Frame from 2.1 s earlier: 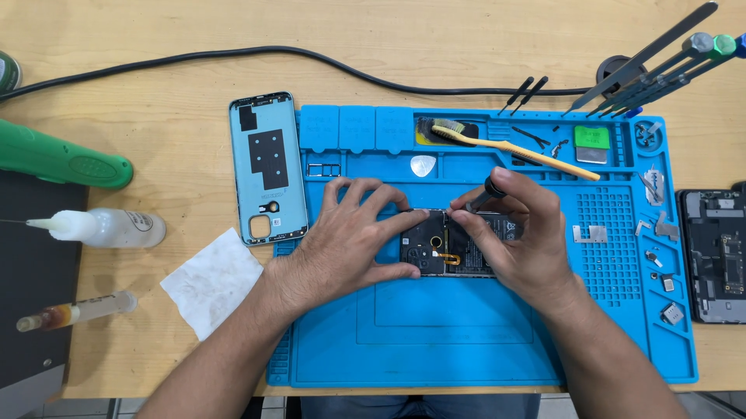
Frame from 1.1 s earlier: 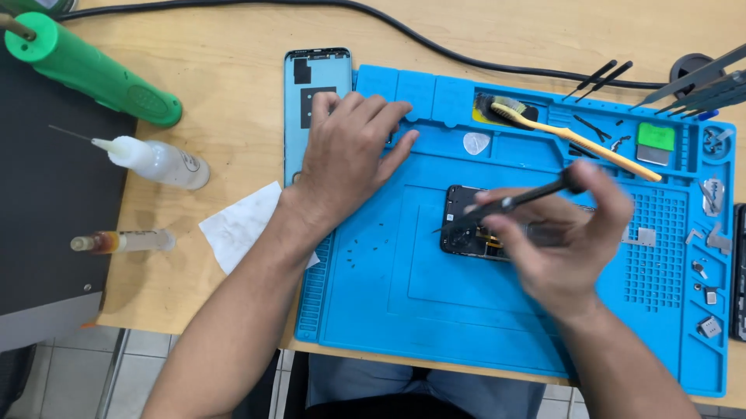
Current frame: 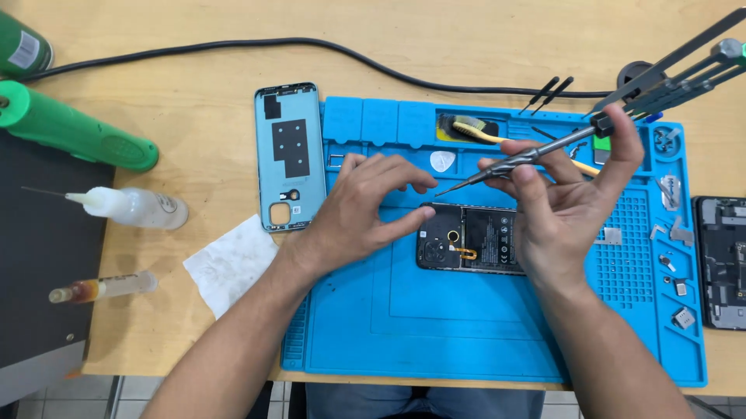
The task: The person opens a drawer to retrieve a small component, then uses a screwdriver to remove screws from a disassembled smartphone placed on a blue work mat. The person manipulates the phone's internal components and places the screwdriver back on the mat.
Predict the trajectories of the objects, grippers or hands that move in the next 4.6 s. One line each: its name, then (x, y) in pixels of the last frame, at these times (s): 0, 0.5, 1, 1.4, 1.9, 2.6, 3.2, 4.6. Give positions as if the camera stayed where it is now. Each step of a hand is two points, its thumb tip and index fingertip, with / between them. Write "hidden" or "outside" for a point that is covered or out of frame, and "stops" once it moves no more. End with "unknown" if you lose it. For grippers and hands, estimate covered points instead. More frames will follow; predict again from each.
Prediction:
precision screwdriver with black cap: (525, 157) (522, 163) (515, 173) (520, 184) (517, 209) (500, 213) stops
tiny black screw: hidden (434, 202) (429, 201) (450, 207) hidden hidden hidden hidden
left hand: (433, 212)/(434, 190) (439, 211)/(433, 204) (434, 206)/(423, 203) (437, 215)/(434, 192) (433, 261)/(437, 212) (432, 262)/(446, 221) stops
right hand: (523, 166)/(608, 117) (511, 173)/(597, 124) (504, 182)/(588, 142) (505, 197)/(588, 157) (499, 222)/(552, 187) (484, 227)/(518, 191) (470, 247)/(522, 193) (479, 234)/(513, 195)

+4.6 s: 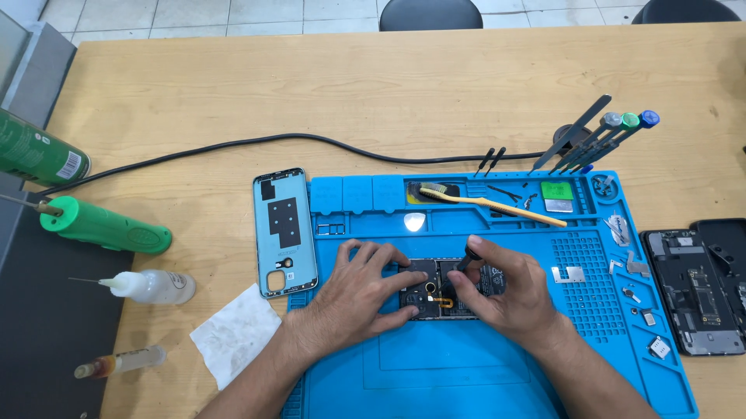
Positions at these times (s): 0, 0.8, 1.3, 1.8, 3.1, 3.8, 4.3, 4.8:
left hand: (416, 313)/(424, 274) (415, 311)/(417, 280) (414, 312)/(415, 281) (414, 312)/(416, 282) (416, 316)/(413, 282) (428, 308)/(420, 286) (431, 317)/(420, 278) (432, 316)/(421, 277)
right hand: (453, 282)/(472, 246) (457, 277)/(460, 234) (454, 279)/(476, 237) (452, 278)/(468, 233) (459, 273)/(468, 230) (454, 276)/(463, 233) (457, 279)/(462, 239) (446, 296)/(476, 239)

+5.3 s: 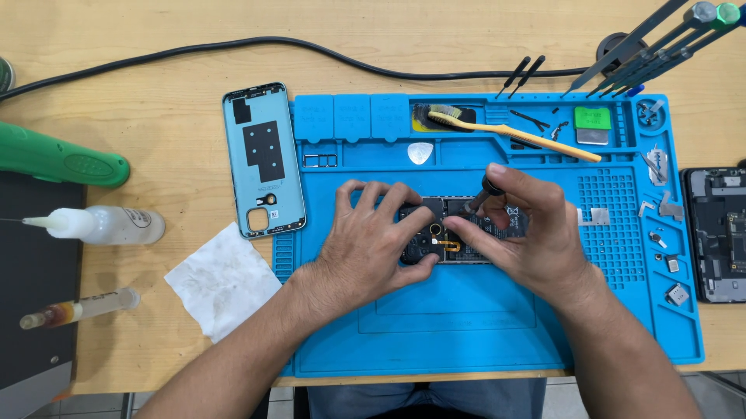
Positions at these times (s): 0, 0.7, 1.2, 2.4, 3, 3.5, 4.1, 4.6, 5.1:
precision screwdriver with black cap: (479, 199) (474, 200) (478, 199) (467, 201) (471, 204) (505, 190) (488, 222) (513, 308) (495, 237)
left hand: (434, 261)/(426, 216) (433, 259)/(427, 214) (435, 260)/(425, 217) (435, 259)/(425, 216) (436, 257)/(424, 219) outside outside (306, 289)/(306, 287) (319, 327)/(328, 333)
right hand: (454, 230)/(497, 172) (468, 219)/(488, 171) (456, 229)/(495, 172) (460, 230)/(477, 171) (453, 233)/(483, 183) (478, 193)/(542, 146) (477, 245)/(493, 215) (505, 314)/(499, 284) (469, 270)/(500, 245)

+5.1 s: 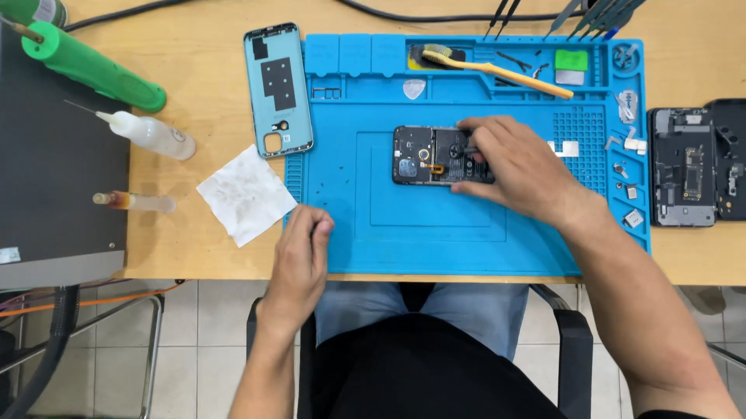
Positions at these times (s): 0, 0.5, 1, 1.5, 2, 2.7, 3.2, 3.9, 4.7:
precision screwdriver with black cap: (477, 156) (542, 215) (506, 213) (520, 261) (520, 259) (441, 177) (434, 181) (413, 177) (417, 178)
opened smartphone with exposed battery and orange flex cable: (459, 156) (466, 174) stops
left hand: (324, 218)/(332, 229) (367, 228)/(368, 228) (371, 235)/(370, 248) (436, 269)/(432, 264) (434, 268)/(433, 265) (414, 231)/(411, 184) (414, 232)/(409, 187) (392, 232)/(411, 201) (396, 229)/(413, 204)
right hand: (454, 186)/(480, 161) (535, 220)/(517, 217) (494, 223)/(540, 185) (509, 263)/(602, 247) (506, 261)/(600, 253) (425, 192)/(470, 149) (420, 194)/(459, 153) (419, 190)/(415, 153) (409, 191)/(422, 158)

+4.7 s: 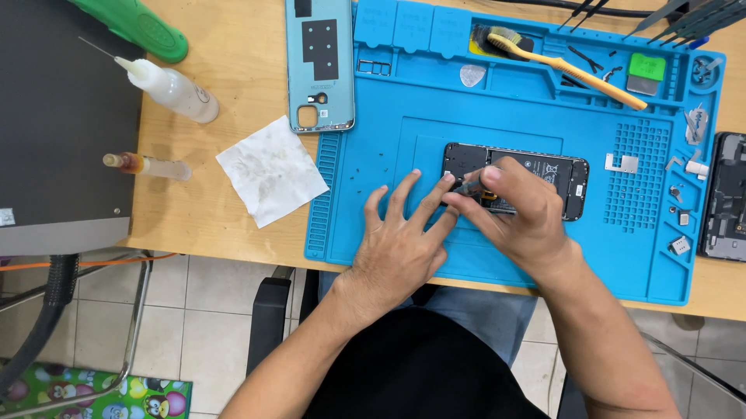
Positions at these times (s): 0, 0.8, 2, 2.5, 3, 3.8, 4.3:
precision screwdriver with black cap: (472, 185) (479, 175) (467, 187) (479, 175) (463, 179) (450, 179) (454, 177)
left hand: (432, 234)/(455, 210) (349, 189)/(352, 178) (358, 197)/(365, 189) (366, 194)/(366, 189) (361, 196)/(365, 194) (362, 196)/(360, 199) (363, 197)/(353, 202)
right hand: (456, 196)/(487, 166) (468, 188)/(512, 145) (442, 198)/(482, 177) (450, 195)/(493, 154) (442, 194)/(472, 167) (444, 200)/(461, 169) (443, 196)/(468, 166)

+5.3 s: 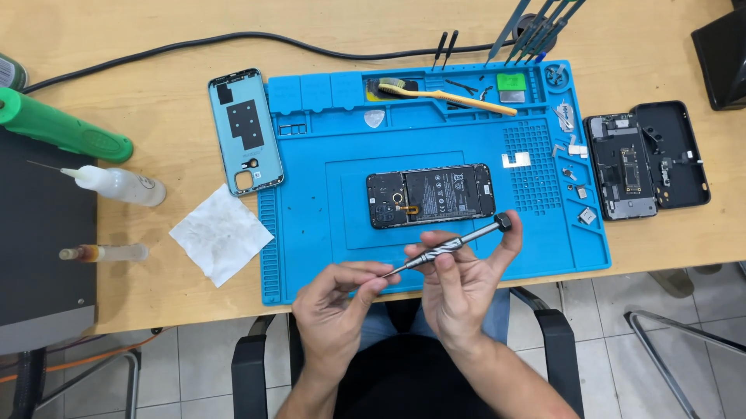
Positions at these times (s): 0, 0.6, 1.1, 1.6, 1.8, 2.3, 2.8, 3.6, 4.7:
precision screwdriver with black cap: (449, 246) (462, 253) (385, 142) (384, 146) (383, 147) (373, 146) (383, 145) (380, 138) (379, 140)
tiny black screw: (381, 277) (391, 276) (357, 175) hidden hidden hidden hidden hidden hidden
left hand: (382, 282)/(377, 280) (386, 278)/(387, 276) (381, 226)/(361, 162) (390, 226)/(371, 164) (390, 227)/(370, 168) (388, 224)/(375, 181) (389, 224)/(378, 173) stops
right hand: (444, 255)/(510, 215) (454, 261)/(525, 230) (380, 158)/(401, 117) (380, 160)/(392, 123) (379, 161)/(391, 124) (377, 161)/(378, 119) (374, 163)/(389, 119) (374, 153)/(386, 111) (367, 156)/(381, 114)

